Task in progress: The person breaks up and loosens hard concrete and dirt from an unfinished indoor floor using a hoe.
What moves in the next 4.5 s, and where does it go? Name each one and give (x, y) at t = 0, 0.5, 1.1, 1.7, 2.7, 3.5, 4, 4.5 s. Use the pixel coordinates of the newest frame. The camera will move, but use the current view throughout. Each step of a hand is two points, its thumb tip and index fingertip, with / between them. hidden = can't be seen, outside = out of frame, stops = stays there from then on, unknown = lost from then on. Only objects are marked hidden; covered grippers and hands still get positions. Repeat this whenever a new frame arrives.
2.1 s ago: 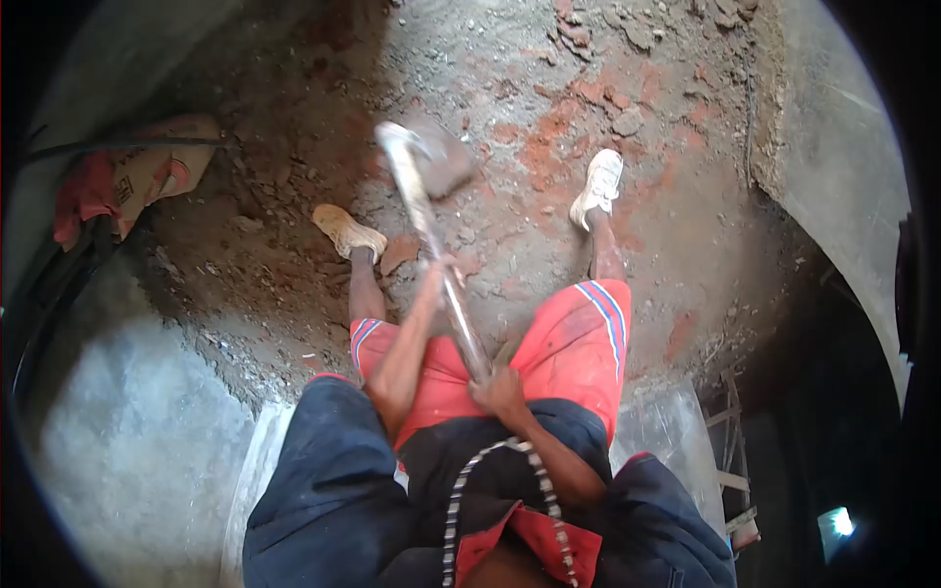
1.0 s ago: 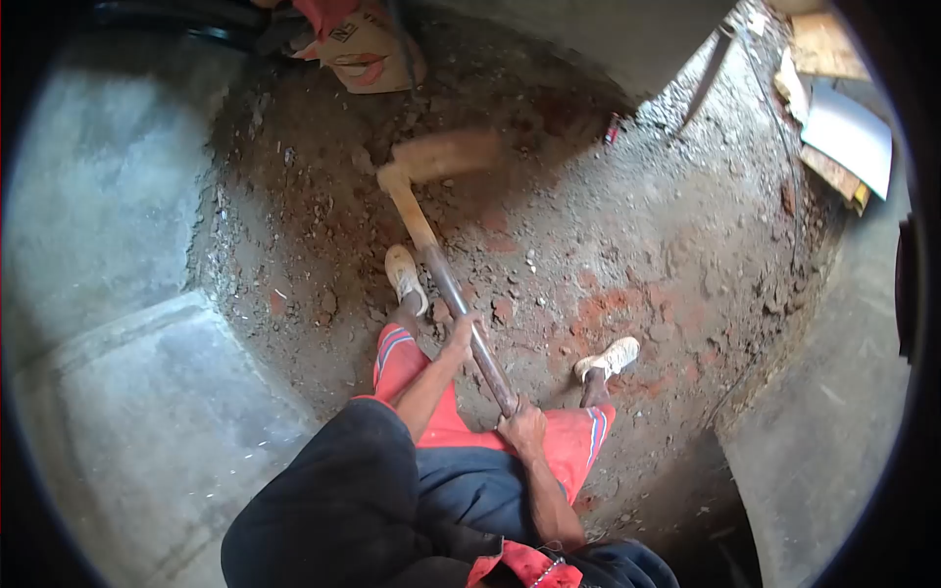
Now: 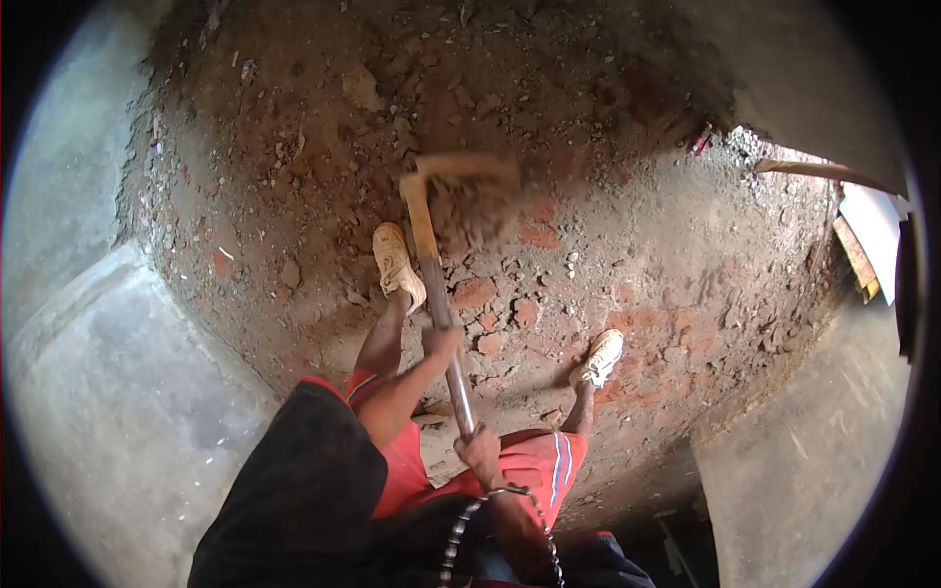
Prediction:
wooden-handled hoe: (432, 272) (395, 197) (414, 283) (516, 407) (489, 406) (293, 357) (458, 403) (571, 435)
left hand: (457, 330)/(450, 336) (432, 252)/(428, 259) (436, 294)/(437, 302) (547, 433)/(545, 435) (522, 422)/(526, 426) (314, 337)/(321, 340) (488, 395)/(492, 397) (616, 458)/(613, 456)
right hand: (460, 439)/(476, 430) (448, 379)/(465, 367) (481, 403)/(491, 390) (558, 524)/(566, 519) (558, 494)/(571, 483) (358, 397)/(360, 385) (551, 450)/(556, 438) (651, 517)/(658, 510)

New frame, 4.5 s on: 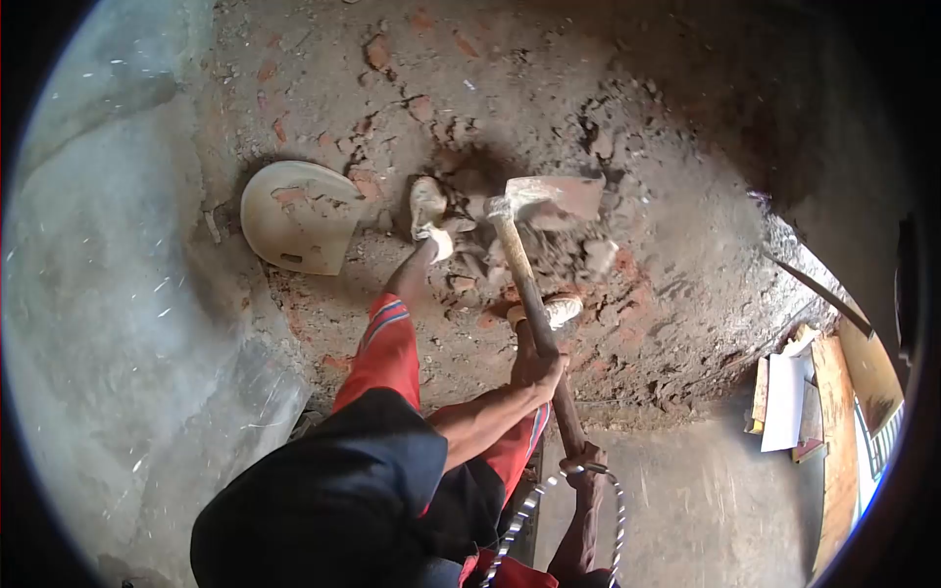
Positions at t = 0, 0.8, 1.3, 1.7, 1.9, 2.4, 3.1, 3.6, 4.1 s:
wooden-handled hoe: (529, 294) (468, 253) (420, 258) (323, 187) (390, 249) (533, 360) (448, 330) (509, 433) (515, 532)
left hand: (561, 355)/(556, 352) (501, 270)/(500, 275) (455, 316)/(453, 316) (355, 183)/(359, 187) (411, 246)/(412, 252) (564, 379)/(566, 382) (466, 322)/(469, 324) (553, 450)/(553, 455) (489, 500)/(487, 503)
right hand: (571, 451)/(578, 447) (537, 363)/(541, 361) (484, 416)/(494, 399) (384, 271)/(393, 256) (450, 337)/(459, 324) (597, 451)/(603, 445) (524, 394)/(527, 379) (585, 498)/(588, 494) (604, 546)/(609, 536)

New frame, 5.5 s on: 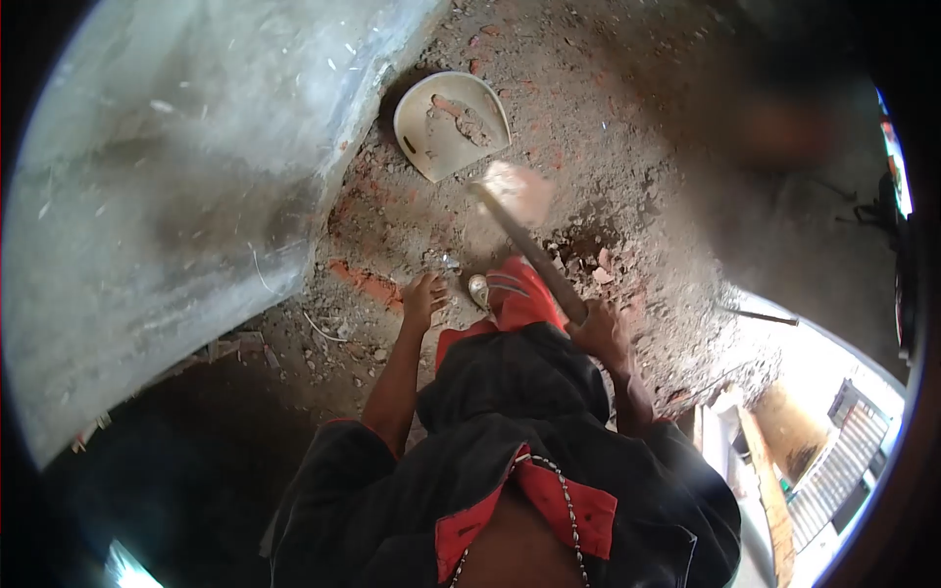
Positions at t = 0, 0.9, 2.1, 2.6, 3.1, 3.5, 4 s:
wooden-handled hoe: (528, 247) (552, 324) (494, 372) (694, 368) (688, 303) (717, 376) (732, 421)
left hand: (432, 272)/(437, 276) (442, 83)/(439, 90) (527, 193)/(520, 191) (674, 299)/(642, 304) (667, 234)/(660, 235) (712, 298)/(704, 298) (729, 410)/(727, 409)
right hand: (575, 319)/(588, 310) (535, 352)/(530, 361) (474, 376)/(456, 385) (641, 406)/(630, 417) (712, 402)/(706, 400) (719, 463)/(712, 459) (708, 447)/(696, 439)

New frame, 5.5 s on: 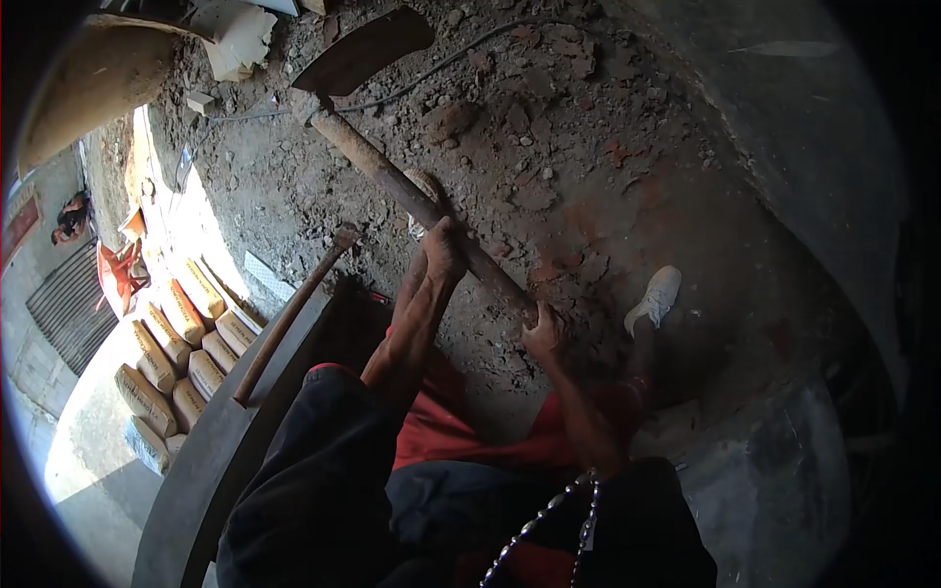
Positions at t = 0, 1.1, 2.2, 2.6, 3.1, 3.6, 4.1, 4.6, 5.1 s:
wooden-handled hoe: (404, 191) (536, 196) (544, 183) (558, 326) (460, 344) (537, 376) (567, 430) (430, 375) (436, 383)
left hand: (453, 221)/(456, 219) (568, 236)/(572, 247) (556, 195)/(552, 204) (568, 343)/(563, 346) (489, 348)/(492, 354) (554, 378)/(551, 380) (587, 444)/(587, 444) (455, 378)/(455, 377) (462, 389)/(456, 389)
right hand: (526, 322)/(537, 296) (595, 361)/(610, 347) (580, 337)/(589, 320) (598, 449)/(604, 440) (524, 455)/(533, 445) (589, 459)/(594, 449) (614, 512)/(620, 502) (490, 438)/(496, 421) (492, 450)/(503, 423)

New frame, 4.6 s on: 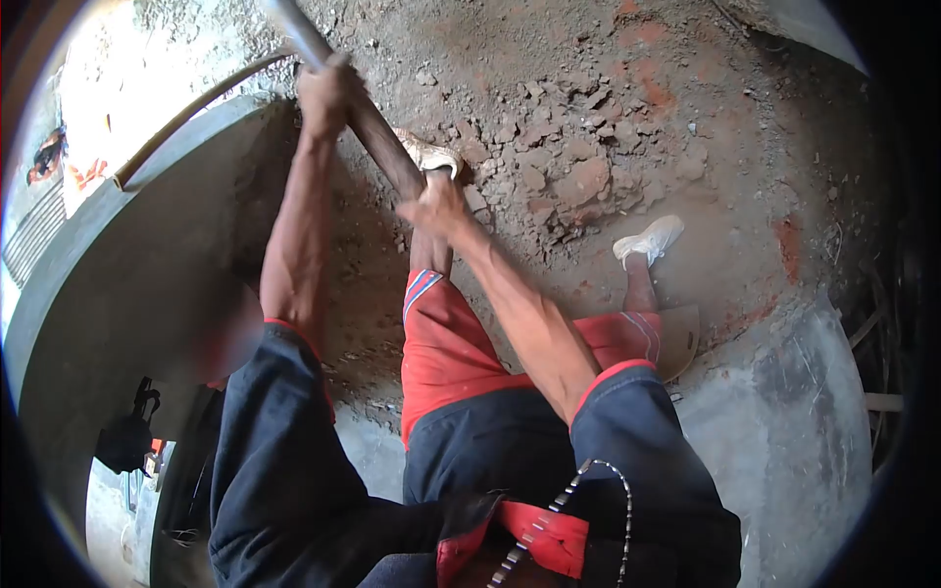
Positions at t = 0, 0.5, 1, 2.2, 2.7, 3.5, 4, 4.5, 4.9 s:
wooden-handled hoe: (321, 59) (329, 84) (420, 130) (541, 277) (592, 7) (567, 223) (747, 211) (643, 237) (824, 372)
left hand: (354, 65)/(357, 74) (364, 89)/(357, 96) (459, 184)/(449, 178) (559, 293)/(559, 294) (614, 45)/(612, 51) (551, 213)/(551, 218) (736, 232)/(728, 222) (616, 252)/(615, 247) (803, 359)/(797, 356)
right hand: (411, 213)/(425, 195) (416, 244)/(436, 204) (474, 330)/(488, 317) (600, 402)/(609, 391) (645, 188)/(661, 169) (587, 380)/(598, 369) (661, 306)/(666, 307) (563, 371)/(567, 360) (677, 451)/(682, 429)

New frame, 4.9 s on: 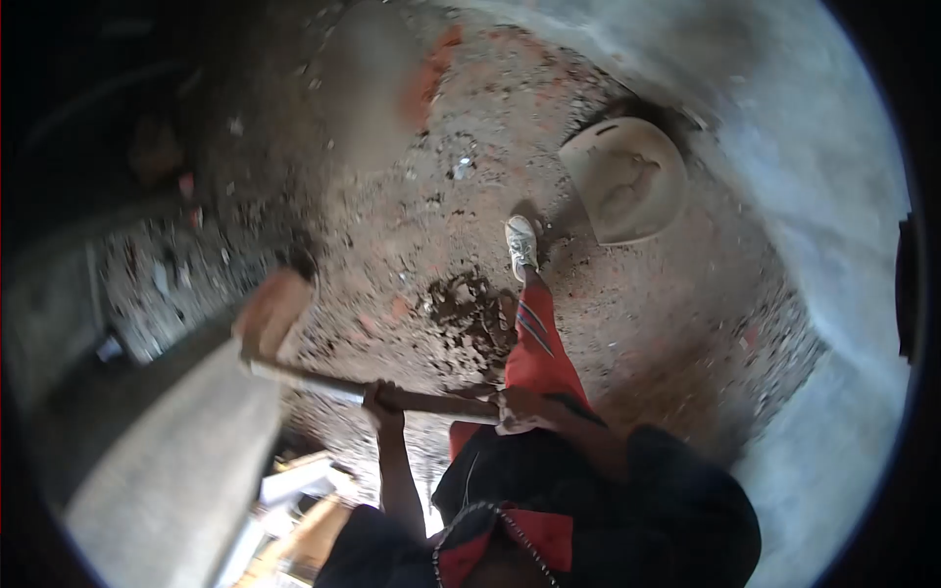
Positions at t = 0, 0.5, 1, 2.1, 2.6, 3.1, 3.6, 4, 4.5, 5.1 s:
wooden-handled hoe: (350, 391) (458, 287) (551, 252) (403, 97) (420, 86) (435, 77) (406, 124) (439, 106) (522, 127) (611, 247)
left hand: (370, 382)/(375, 383) (414, 250)/(420, 255) (259, 112)/(263, 118) (674, 55)/(666, 51) (804, 124)/(796, 120) (853, 121)/(853, 116) (847, 103)/(846, 98) (838, 124)/(835, 118) (799, 335)/(797, 329) (783, 350)/(781, 342)
right hand: (502, 427)/(495, 411) (590, 344)/(590, 325) (490, 321)/(504, 336) (329, 80)/(318, 80) outside (418, 37)/(412, 31) (416, 90)/(411, 83) (426, 52)/(423, 45) (476, 46)/(472, 36) (645, 189)/(647, 177)

